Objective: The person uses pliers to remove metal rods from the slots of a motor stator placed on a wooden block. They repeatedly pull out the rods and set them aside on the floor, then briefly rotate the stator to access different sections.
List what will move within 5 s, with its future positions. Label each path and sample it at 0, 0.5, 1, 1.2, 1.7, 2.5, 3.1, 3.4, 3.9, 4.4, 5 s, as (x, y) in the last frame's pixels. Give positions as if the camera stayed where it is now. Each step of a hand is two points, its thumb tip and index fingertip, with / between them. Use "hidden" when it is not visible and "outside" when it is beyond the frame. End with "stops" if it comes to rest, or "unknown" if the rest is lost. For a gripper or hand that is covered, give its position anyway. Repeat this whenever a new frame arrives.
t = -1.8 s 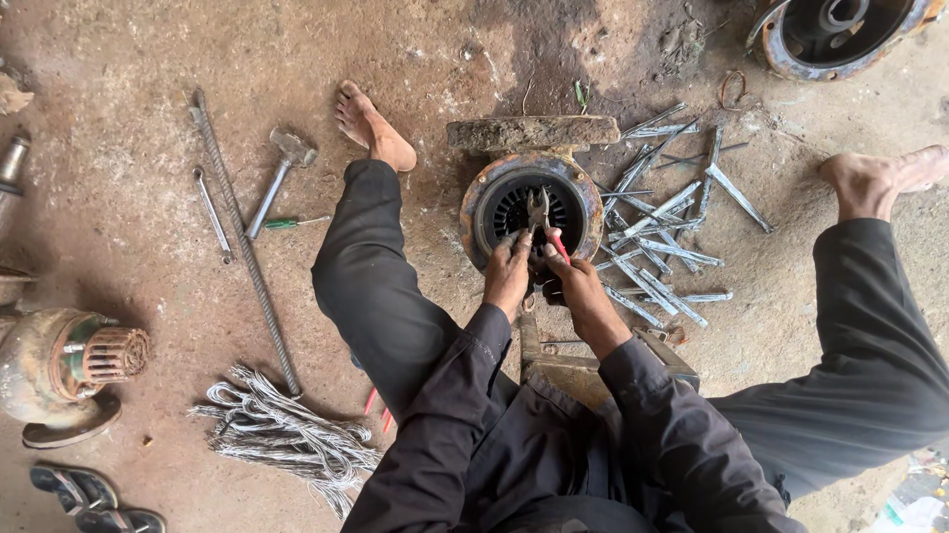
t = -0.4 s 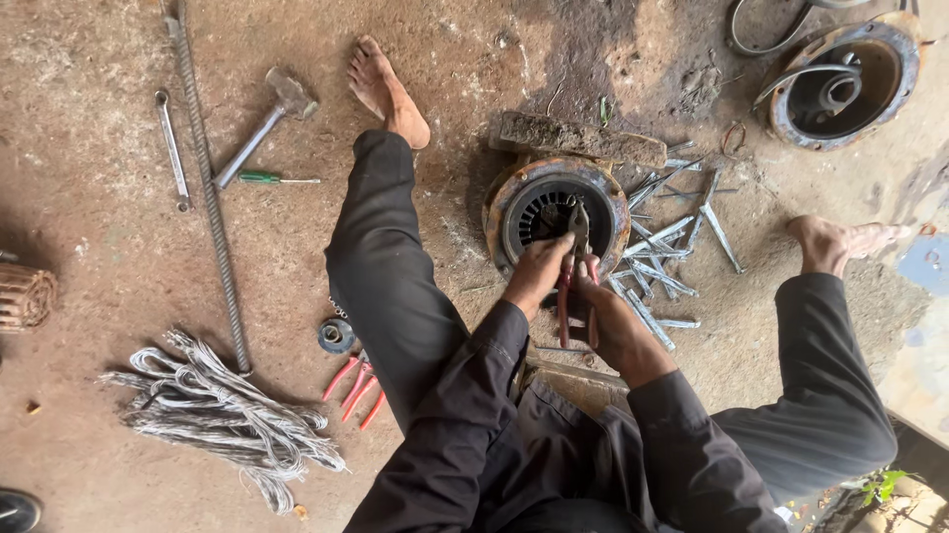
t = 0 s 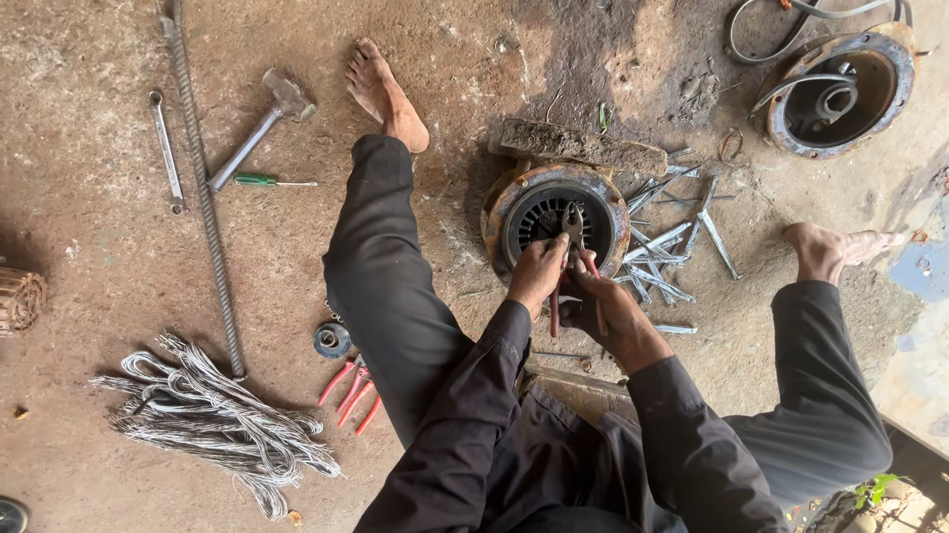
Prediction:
red-handled pliers: (572, 255) (570, 251) (577, 238) (581, 254) (797, 410) (662, 383) (667, 385) (656, 381) (647, 377) (626, 330) (639, 358)
left hand: (562, 235)/(568, 263) (561, 229)/(567, 256) (544, 221)/(557, 258) (542, 221)/(564, 239) (523, 216)/(530, 218) (554, 198)/(553, 182) (538, 201)/(547, 195) (549, 195)/(554, 189) (551, 195)/(556, 179) (523, 209)/(530, 198) (550, 201)/(559, 184)
right hand: (580, 266)/(556, 274) (576, 258)/(552, 265) (587, 250)/(570, 255) (598, 271)/(585, 269) (806, 411)/(768, 400) (685, 422)/(648, 397) (683, 417)/(653, 395) (667, 411)/(639, 396) (661, 415)/(636, 397) (625, 388)/(622, 332) (651, 393)/(638, 355)

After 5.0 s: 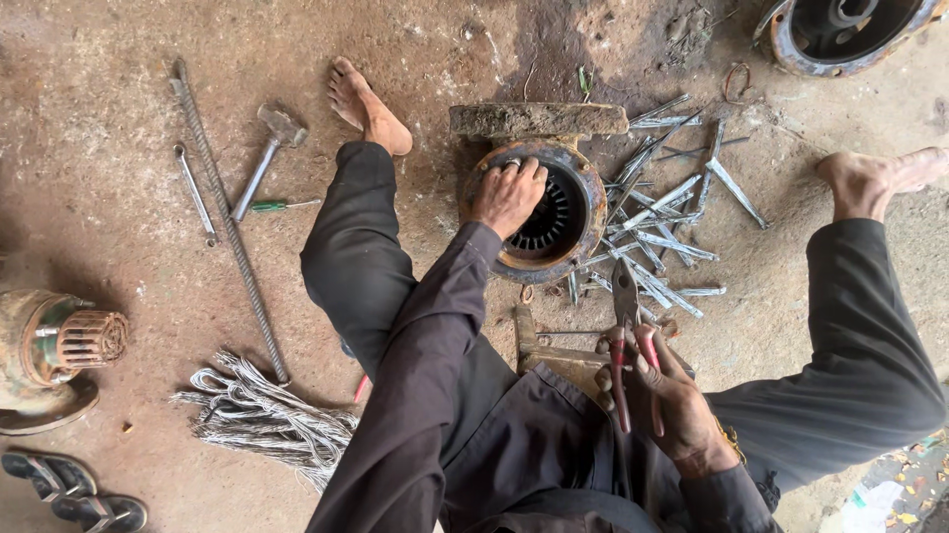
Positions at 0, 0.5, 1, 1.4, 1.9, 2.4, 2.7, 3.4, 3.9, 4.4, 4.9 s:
red-handled pliers: (630, 329) (629, 333) (590, 286) (554, 221) (622, 258) (650, 309) (644, 307) (639, 308) (633, 307) (634, 320) (596, 265)
left hand: (535, 180)/(542, 161) (528, 154)/(526, 145) (528, 197)/(538, 181) (517, 184)/(519, 162) (529, 189)/(535, 174) (533, 178)/(540, 167) (528, 159)/(526, 142) (532, 179)/(535, 164) (537, 174)/(520, 153) (562, 183)/(554, 147) (527, 192)/(530, 172)
right hand: (643, 364)/(633, 326) (640, 370)/(631, 318) (581, 322)/(583, 291) (550, 259)/(552, 208) (600, 287)/(627, 237) (626, 346)/(663, 301) (619, 348)/(654, 300) (618, 349)/(651, 301) (613, 350)/(646, 302) (617, 355)/(645, 326) (605, 311)/(597, 284)

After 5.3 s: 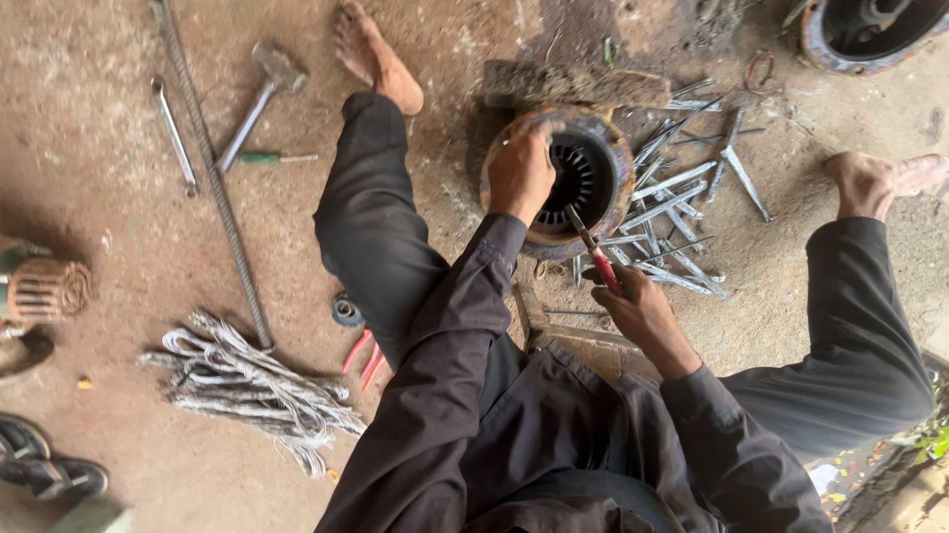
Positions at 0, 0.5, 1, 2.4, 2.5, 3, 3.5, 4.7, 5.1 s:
red-handled pliers: (596, 253) (622, 264) (668, 233) (652, 160) (654, 163) (658, 174) (659, 168) outside (800, 266)
long dirty slot strip: hidden hidden hidden hidden hidden hidden hidden outside (751, 134)
left hand: (545, 144)/(559, 124) (570, 120)/(573, 80) (626, 107)/(595, 61) (500, 54)/(501, 31) (507, 56)/(510, 32) (502, 61)/(507, 40) (552, 112)/(567, 135) outside (644, 195)/(634, 185)
right hand: (595, 292)/(599, 281) (623, 298)/(620, 286) (675, 249)/(667, 242) (686, 176)/(669, 143) (689, 175)/(677, 138) (709, 177)/(702, 147) (691, 197)/(673, 172) (844, 199)/(831, 163) (800, 309)/(770, 300)

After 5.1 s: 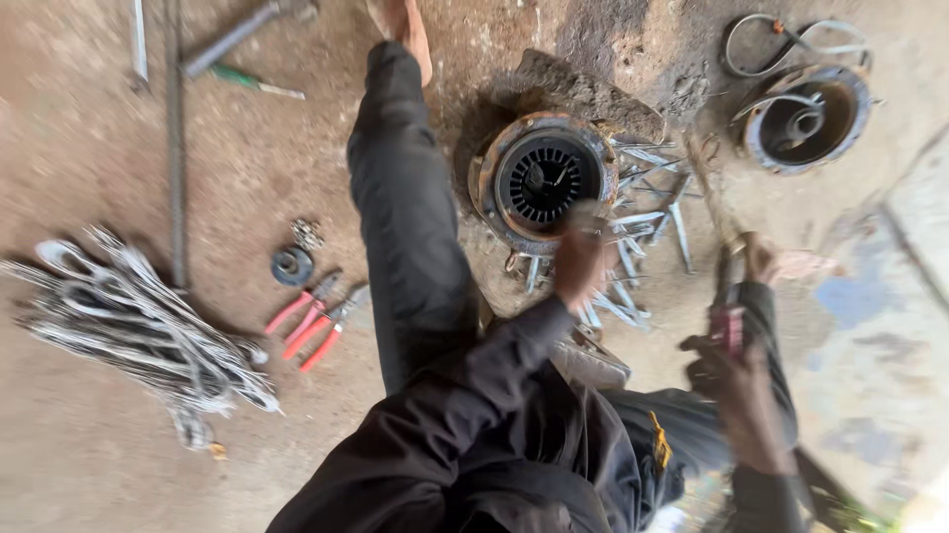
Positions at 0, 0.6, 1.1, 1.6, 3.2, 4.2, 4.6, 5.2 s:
red-handled pliers: (727, 308) (615, 309) (622, 315) (597, 317) (588, 286) (339, 350) (353, 341) (353, 341)
long dirty slot strip: (709, 192) (611, 230) (602, 255) stops
left hand: (619, 220)/(611, 210) (556, 156)/(538, 167) (554, 157)/(532, 181) (499, 203)/(495, 199) (613, 287)/(633, 271) (353, 353)/(333, 328) (339, 385)/(281, 385) (267, 312)/(245, 303)
right hand: (720, 343)/(698, 333) (608, 331)/(593, 313) (607, 331)/(595, 317) (583, 345)/(574, 352) (575, 343)/(572, 317) (673, 329)/(666, 314) (675, 325)/(667, 309) (633, 312)/(627, 302)

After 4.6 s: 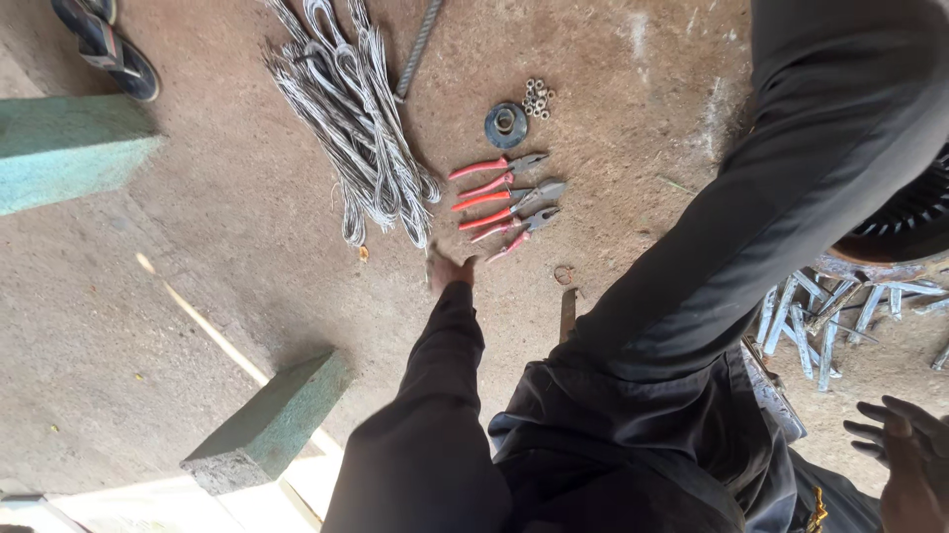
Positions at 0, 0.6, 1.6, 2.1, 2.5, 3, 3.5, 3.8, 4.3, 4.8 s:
left hand: (481, 257)/(434, 228) (469, 161)/(454, 141) outside (904, 76)/(925, 47) (888, 96)/(906, 71) outside outside outside outside (834, 88)/(807, 65)
right hand: (887, 413)/(887, 391) (860, 378)/(853, 361) (788, 345)/(779, 334) (784, 344)/(768, 335) (790, 329)/(773, 319) outside outside outside outside (808, 300)/(799, 282)

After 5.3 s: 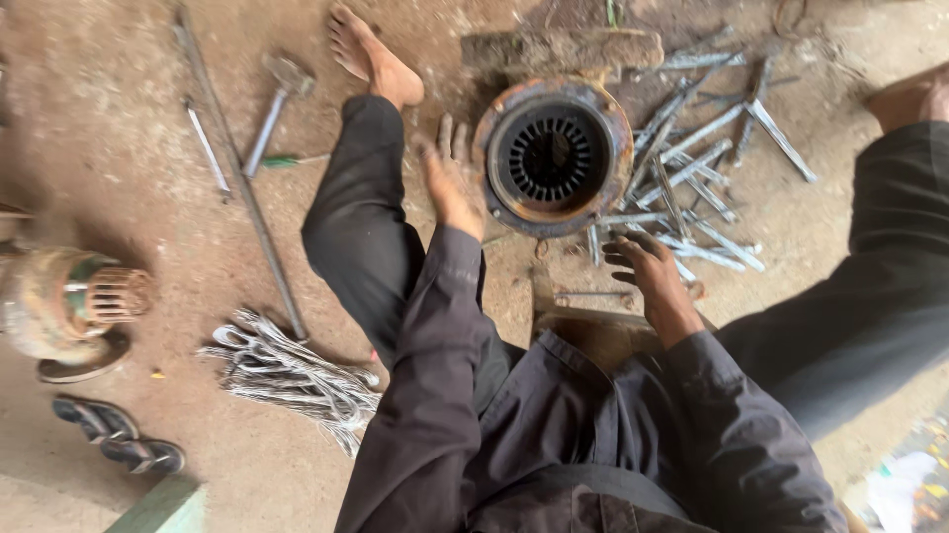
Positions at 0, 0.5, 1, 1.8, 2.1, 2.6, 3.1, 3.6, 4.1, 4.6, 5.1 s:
pile of silvery slot strips: (690, 166) (690, 166) (690, 166) (690, 166) (690, 166) (690, 166) (690, 166) (701, 134) (707, 139) (701, 146) (678, 141)
left hand: (410, 134)/(445, 103) (425, 154)/(505, 80) (544, 180)/(590, 136) (504, 170)/(519, 158) (526, 181)/(516, 182) (551, 207)/(560, 200) (578, 270)/(573, 268) (611, 211)/(595, 216) (629, 173)/(599, 176) (643, 129)/(592, 158) (661, 101)/(621, 123)
right hand: (625, 239)/(614, 234) (615, 241)/(611, 186) (598, 205)/(589, 116) (640, 194)/(645, 176) (603, 200)/(607, 188) (686, 247)/(702, 243) (564, 280)/(555, 257) (698, 147)/(702, 143) (649, 103)/(669, 53) (771, 51)/(827, 71) (669, 132)/(712, 89)

